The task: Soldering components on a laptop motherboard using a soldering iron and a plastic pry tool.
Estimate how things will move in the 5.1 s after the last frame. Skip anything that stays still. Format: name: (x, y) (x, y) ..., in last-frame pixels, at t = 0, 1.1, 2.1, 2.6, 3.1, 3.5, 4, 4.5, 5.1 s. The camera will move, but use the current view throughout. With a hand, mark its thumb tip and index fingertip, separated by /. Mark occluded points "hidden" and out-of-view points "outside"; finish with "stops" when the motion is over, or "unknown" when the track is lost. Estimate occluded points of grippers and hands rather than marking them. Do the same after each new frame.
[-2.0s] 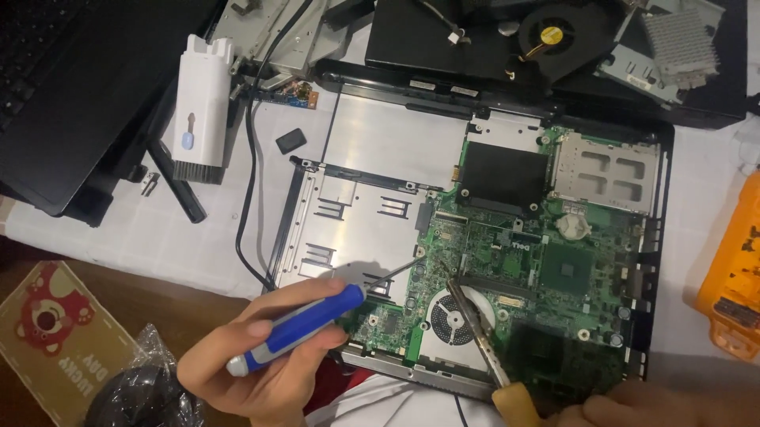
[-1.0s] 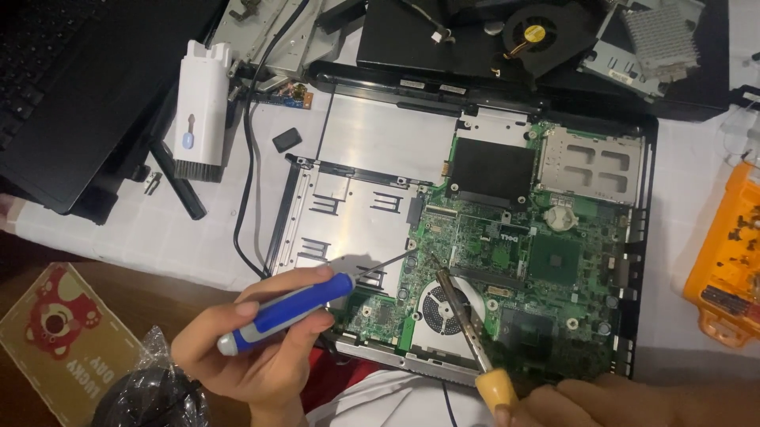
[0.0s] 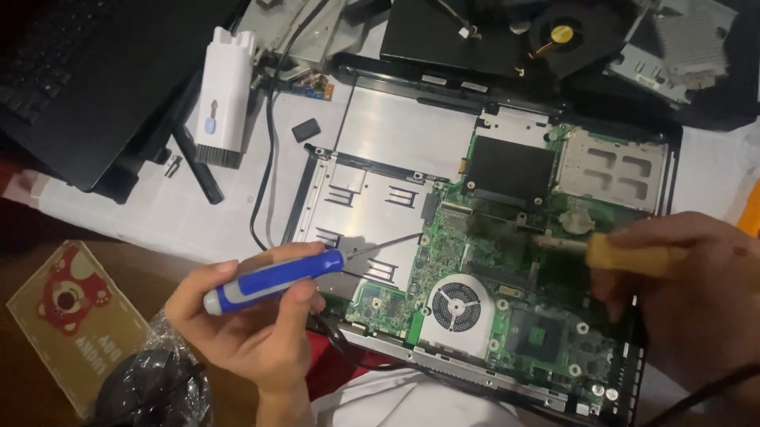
blue and grey screwdriver: (292, 274) (293, 275) (295, 282) (307, 290) (316, 284) stops
soldering iron with wooden handle: (600, 251) (595, 265) (599, 271) (597, 274) (600, 221) (597, 221) (599, 225) (600, 232) (597, 257)
left hand: (305, 284)/(233, 277) (308, 277)/(225, 270) (309, 290)/(236, 282) (329, 305)/(253, 283) (344, 299)/(270, 274) (344, 306)/(275, 276) (348, 301)/(276, 271) stops
right hand: (675, 239)/(620, 243) (628, 236)/(623, 261) (635, 238)/(645, 267) (637, 239)/(650, 275) (628, 179)/(616, 209) (619, 186)/(626, 214) (626, 184)/(627, 214) (626, 196)/(631, 224) (642, 216)/(616, 243)

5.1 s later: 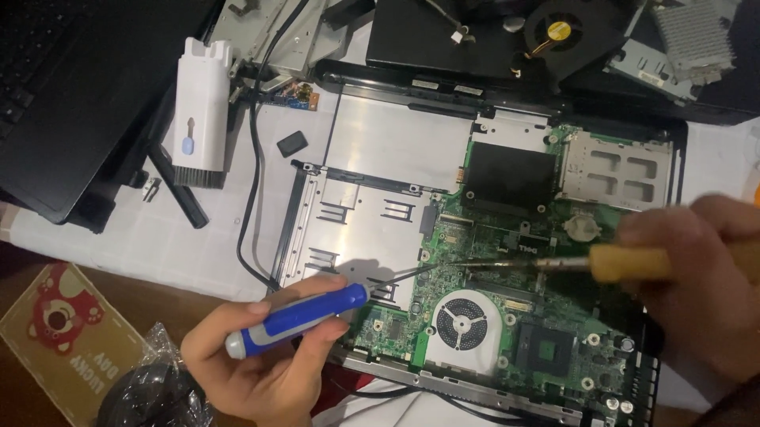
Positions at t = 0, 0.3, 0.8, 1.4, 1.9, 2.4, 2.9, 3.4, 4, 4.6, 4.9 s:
blue and grey screwdriver: (312, 313) (313, 316) (314, 313) (313, 312) (325, 315) (327, 317) (330, 317) (324, 323) (320, 316) (314, 316) (329, 324)
soldering iron with wooden handle: (606, 262) (605, 247) (603, 236) (605, 233) (606, 236) (608, 240) (613, 256) (615, 274) (610, 298) (595, 333) (590, 341)
left hand: (344, 330)/(264, 307) (346, 331)/(264, 310) (343, 327)/(259, 309) (345, 327)/(260, 308) (352, 333)/(270, 319) (355, 334)/(275, 319) (356, 337)/(282, 316) (353, 346)/(303, 310) (352, 336)/(264, 312) (342, 331)/(255, 317) (362, 349)/(275, 316)
right hand: (652, 219)/(625, 247) (652, 193)/(636, 235) (641, 205)/(645, 226) (661, 251)/(634, 201) (684, 190)/(642, 222) (655, 230)/(633, 212) (712, 218)/(657, 228) (628, 292)/(661, 241) (632, 304)/(645, 280) (592, 362)/(625, 354) (576, 372)/(615, 363)

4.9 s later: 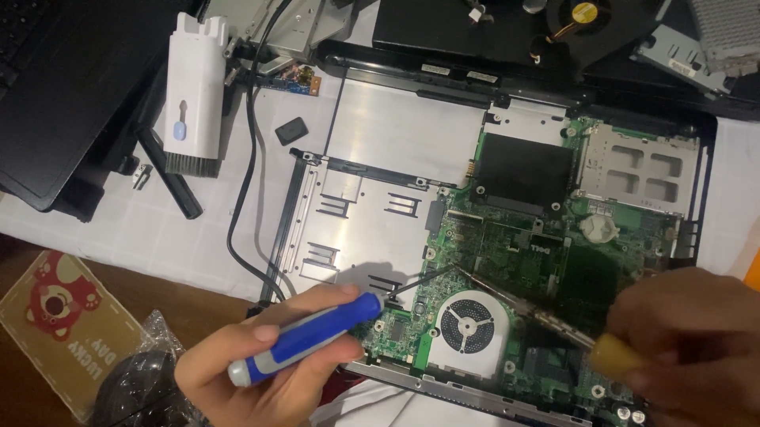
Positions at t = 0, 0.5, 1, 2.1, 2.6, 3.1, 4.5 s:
soldering iron with wooden handle: (603, 351) (606, 348) (617, 321) (620, 318) (619, 316) (619, 311) (628, 244)
left hand: (360, 355)/(267, 321) (359, 349)/(331, 310) (365, 353)/(320, 311) (352, 380)/(280, 325) (352, 383)/(294, 321) (349, 373)/(298, 321) (343, 331)/(353, 321)
right hand: (587, 383)/(630, 376) (594, 372)/(645, 368) (673, 336)/(658, 317) (655, 323)/(657, 303) (669, 327)/(663, 308) (696, 313)/(665, 303) (671, 200)/(668, 229)

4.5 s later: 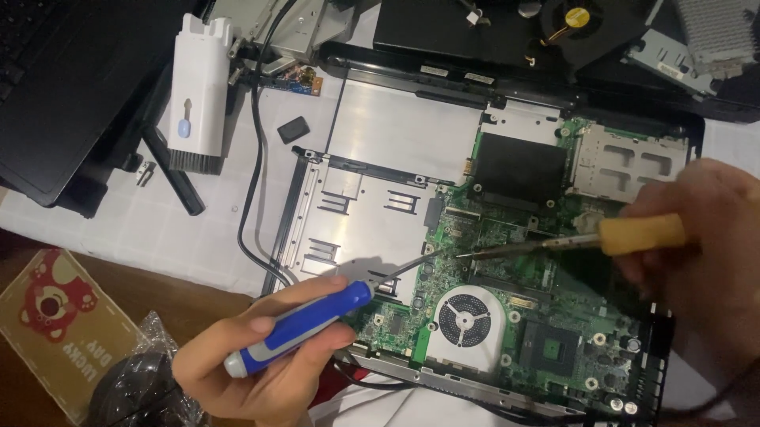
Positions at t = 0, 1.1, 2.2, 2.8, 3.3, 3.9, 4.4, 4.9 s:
blue and grey screwdriver: (317, 318) (320, 317) (306, 311) (288, 296) (303, 287) (296, 284) (298, 291) (297, 282)
soldering iron with wooden handle: (616, 236) (619, 238) (568, 374) (638, 202) (619, 211) (620, 184) (616, 180) (612, 174)
left hand: (342, 320)/(352, 308) (344, 318)/(350, 309) (340, 326)/(246, 310) (312, 303)/(230, 292) (329, 292)/(252, 269) (316, 291)/(246, 273) (320, 297)/(252, 276) (320, 291)/(248, 269)
right hand: (657, 193)/(654, 220) (680, 178)/(667, 223) (607, 405)/(585, 365) (650, 169)/(687, 176) (690, 153)/(641, 192) (660, 127)/(637, 162) (669, 95)/(629, 157) (659, 107)/(634, 152)

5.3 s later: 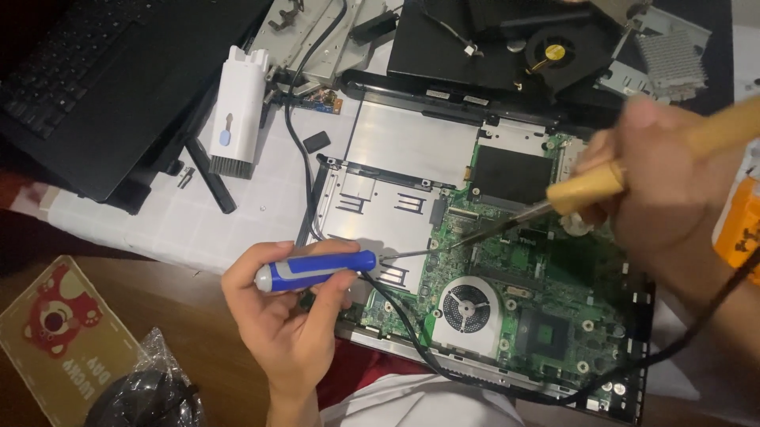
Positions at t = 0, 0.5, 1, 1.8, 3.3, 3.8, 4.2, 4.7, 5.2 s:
soldering iron with wooden handle: (584, 187) (550, 137) stops
right hand: (627, 115)/(610, 142) (550, 54)/(552, 144) (557, 52)/(565, 130) (551, 54)/(560, 127) (556, 53)/(568, 125) (557, 54)/(562, 129) (558, 53)/(570, 121) (557, 56)/(561, 124) (560, 54)/(563, 128)

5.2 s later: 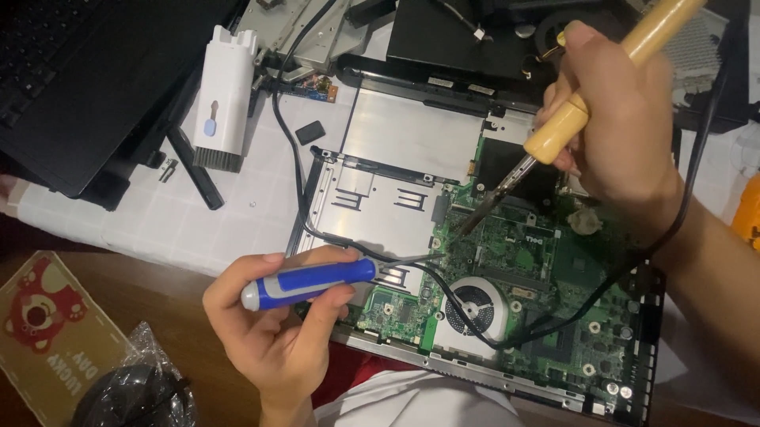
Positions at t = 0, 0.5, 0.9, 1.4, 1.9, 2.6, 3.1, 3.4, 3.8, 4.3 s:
blue and grey screwdriver: (324, 279) (325, 279) (326, 286) (303, 291) (335, 236) (300, 231) (238, 321) (196, 348) (310, 278) (307, 285)
soldering iron with wooden handle: (558, 129) (564, 126) (590, 123) (636, 219) (703, 202) (717, 184) (622, 256) (617, 270) (602, 274) (601, 272)
left hand: (346, 290)/(280, 263) (347, 291)/(282, 265) (342, 298)/(280, 268) (289, 289)/(245, 251) (352, 247)/(318, 255) (351, 298)/(385, 304) (284, 418)/(282, 385) outside/(258, 401) (273, 275)/(277, 285) (249, 278)/(269, 289)
right hand: (571, 37)/(571, 118) (578, 29)/(573, 112) (610, 27)/(611, 80) (698, 157)/(663, 197) (706, 206)/(687, 205) outside/(729, 173) (628, 227)/(644, 238) (662, 224)/(650, 253) (652, 232)/(636, 259) (650, 235)/(636, 255)

